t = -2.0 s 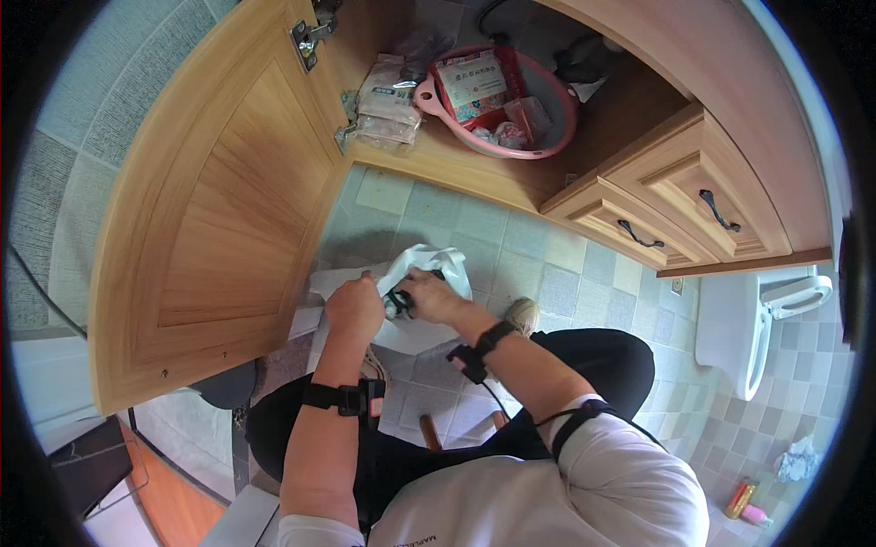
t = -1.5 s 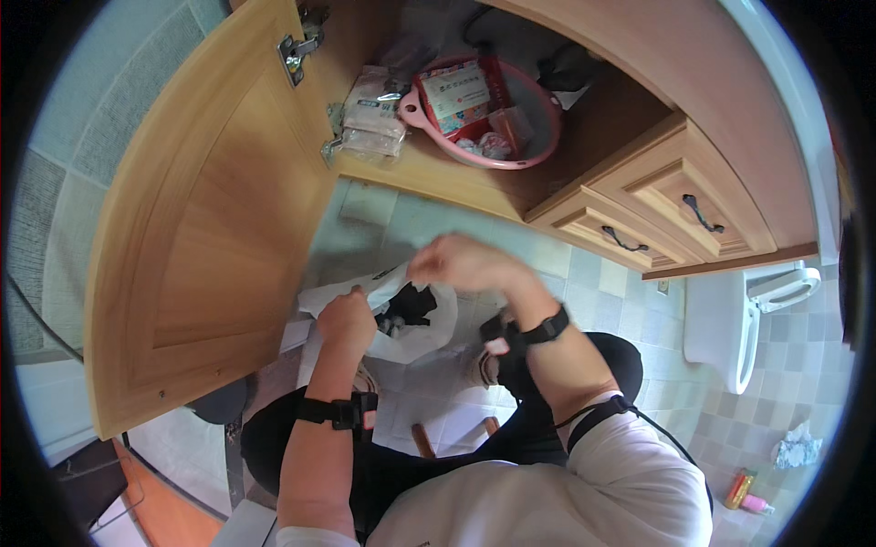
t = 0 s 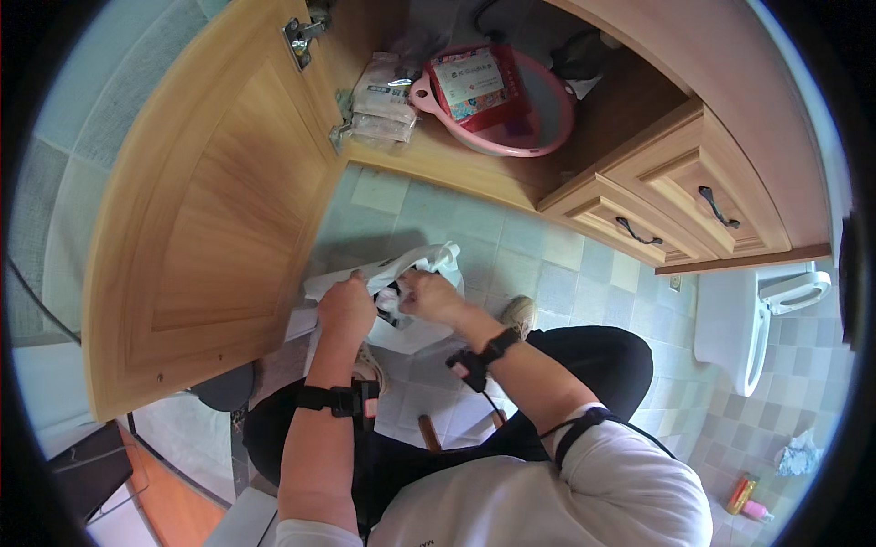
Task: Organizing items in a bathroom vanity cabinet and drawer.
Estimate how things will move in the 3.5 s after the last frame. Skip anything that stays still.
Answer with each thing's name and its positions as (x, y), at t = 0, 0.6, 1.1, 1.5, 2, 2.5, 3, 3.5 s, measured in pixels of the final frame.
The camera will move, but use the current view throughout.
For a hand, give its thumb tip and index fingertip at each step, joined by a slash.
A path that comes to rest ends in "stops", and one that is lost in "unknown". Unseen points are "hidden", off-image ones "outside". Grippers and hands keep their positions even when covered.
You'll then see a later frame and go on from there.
white plastic shopping bag: (400, 294) (382, 271) (388, 279) (385, 277) (388, 276) (389, 275) (398, 284) (420, 317)
small orange box and wrapped toiletries: (391, 297) (389, 286) (387, 278) (381, 287) (387, 275) (384, 284) (397, 271) hidden
left hand: (360, 295)/(356, 285) (360, 302)/(349, 278) (349, 300)/(347, 281) (351, 300)/(346, 282) (355, 298)/(348, 280) (355, 301)/(350, 280) (349, 270)/(353, 254) (392, 279)/(392, 283)
right hand: (403, 313)/(402, 292) (358, 298)/(354, 282) (385, 282)/(388, 273) (383, 271)/(373, 272) (382, 279)/(394, 270) (380, 275)/(395, 289) (402, 331)/(394, 312) (450, 297)/(465, 261)

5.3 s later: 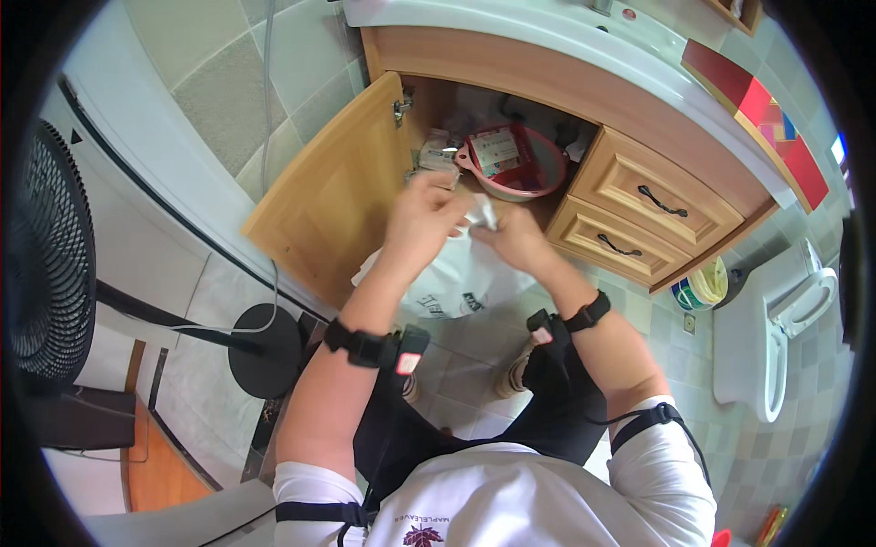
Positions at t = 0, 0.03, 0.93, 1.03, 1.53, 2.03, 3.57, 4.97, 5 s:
white plastic shopping bag: (452, 273) (457, 266) (482, 193) (494, 190) (502, 363) (509, 336) (496, 329) (531, 328) (527, 320)
left hand: (463, 209)/(455, 192) (449, 215)/(432, 189) (384, 169)/(385, 158) (383, 192)/(385, 180) (439, 426)/(461, 403) (437, 391)/(455, 381) (506, 382)/(524, 317) (528, 314)/(539, 243) (524, 310)/(537, 239)
right hand: (469, 234)/(476, 211) (476, 226)/(479, 209) (569, 135)/(561, 132) (584, 156)/(573, 142) (578, 426)/(565, 410) (578, 441)/(571, 388) (544, 339)/(548, 341) (588, 272)/(580, 246) (600, 260)/(590, 233)

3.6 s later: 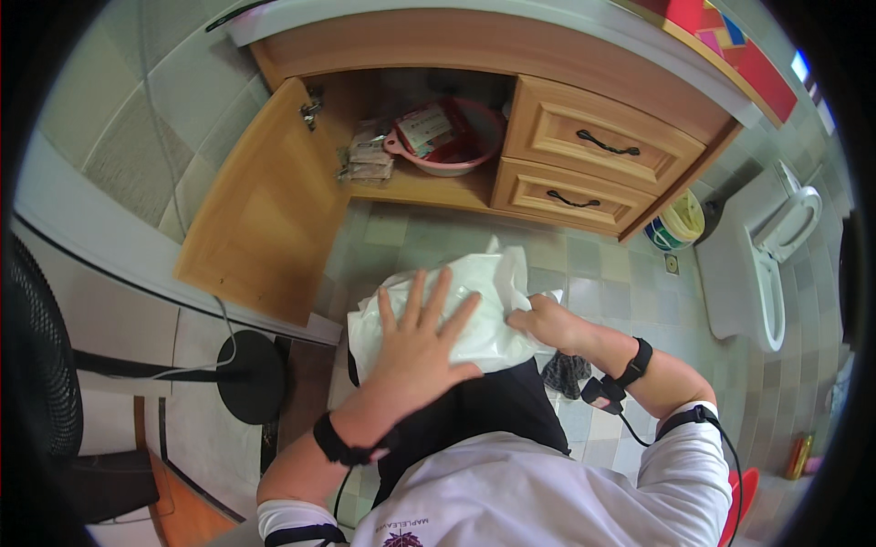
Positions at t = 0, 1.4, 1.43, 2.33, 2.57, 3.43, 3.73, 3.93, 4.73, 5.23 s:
white plastic shopping bag: (449, 315) (472, 311) (468, 303) (477, 309) (492, 297) (482, 259) (487, 265) (485, 269) (490, 283) (463, 328)
left hand: (469, 369)/(470, 298) (466, 296)/(467, 217) (460, 293)/(463, 213) (429, 316)/(418, 306) (446, 313)/(433, 279) (448, 295)/(430, 250) (445, 292)/(438, 263) (444, 297)/(435, 270) (453, 306)/(459, 279) (457, 383)/(444, 372)
right hand: (504, 315)/(512, 315) (524, 237)/(510, 211) (534, 222)/(517, 194) (565, 248)/(550, 247) (608, 217)/(600, 208) (544, 278)/(538, 261) (582, 289)/(593, 295) (624, 282)/(631, 272) (616, 307)/(646, 233) (508, 378)/(505, 354)

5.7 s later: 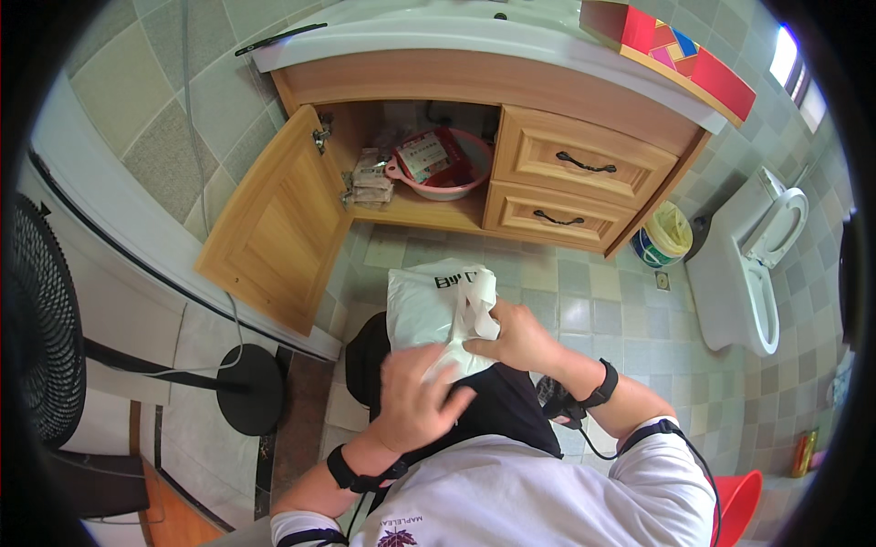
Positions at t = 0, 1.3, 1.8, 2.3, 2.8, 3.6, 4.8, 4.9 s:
white plastic shopping bag: (438, 317) (430, 311) (425, 310) (359, 258) (407, 275) (405, 309) (389, 315) (399, 299)
left hand: (466, 387)/(455, 363) (466, 364)/(454, 319) (444, 332)/(444, 282) (321, 273)/(319, 261) (376, 315)/(358, 277) (375, 367)/(393, 324) (403, 382)/(401, 353) (394, 367)/(385, 334)
right hand: (470, 345)/(478, 312) (481, 331)/(455, 305) (476, 334)/(457, 287) (450, 284)/(449, 271) (444, 273)/(428, 270) (438, 306)/(413, 305) (417, 300)/(408, 305) (427, 291)/(417, 295)

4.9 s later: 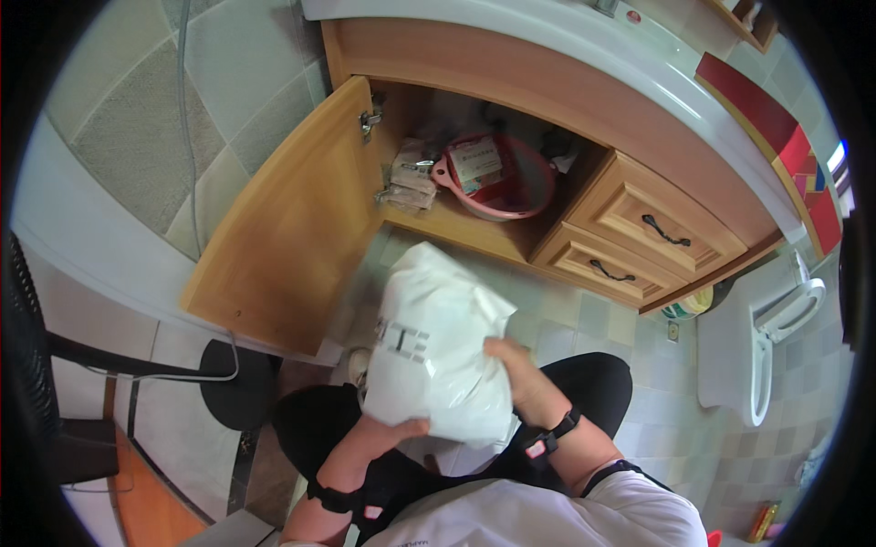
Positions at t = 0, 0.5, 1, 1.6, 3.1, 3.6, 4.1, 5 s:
white plastic shopping bag: (438, 345) (454, 333) (445, 362) (387, 304) (392, 316) (403, 321) (420, 317) (442, 348)
left hand: (426, 427)/(414, 378) (425, 368)/(391, 314) (414, 398)/(420, 349) (342, 329)/(358, 308) (343, 325)/(367, 308) (361, 348)/(389, 327) (402, 360)/(391, 327) (423, 378)/(417, 347)
right hand: (476, 346)/(456, 338) (492, 347)/(499, 296) (488, 368)/(471, 320) (457, 362)/(453, 350) (442, 379)/(434, 347) (440, 359)/(439, 338) (477, 348)/(459, 306) (464, 339)/(468, 318)

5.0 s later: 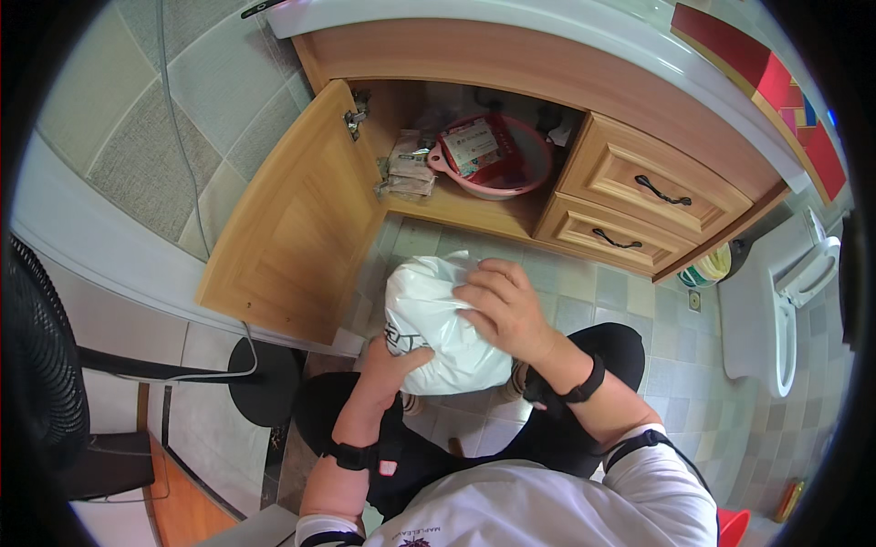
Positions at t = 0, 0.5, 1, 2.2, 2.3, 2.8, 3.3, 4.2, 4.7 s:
white plastic shopping bag: (445, 325) (443, 344) (464, 368) (452, 315) (460, 302) (460, 298) (408, 335) (495, 312) (503, 236)
left hand: (430, 356)/(424, 328) (430, 369)/(410, 334) (443, 387)/(432, 348) (405, 345)/(402, 304) (427, 335)/(397, 294) (412, 337)/(408, 320) (350, 301)/(367, 274) (275, 292)/(272, 277) (498, 307)/(452, 247)
right hand: (463, 314)/(463, 293) (496, 320)/(490, 302) (470, 320)/(473, 318) (482, 307)/(466, 300) (494, 289)/(469, 293) (512, 270)/(485, 276) (495, 349)/(490, 281) (637, 238)/(607, 218) (461, 398)/(449, 314)

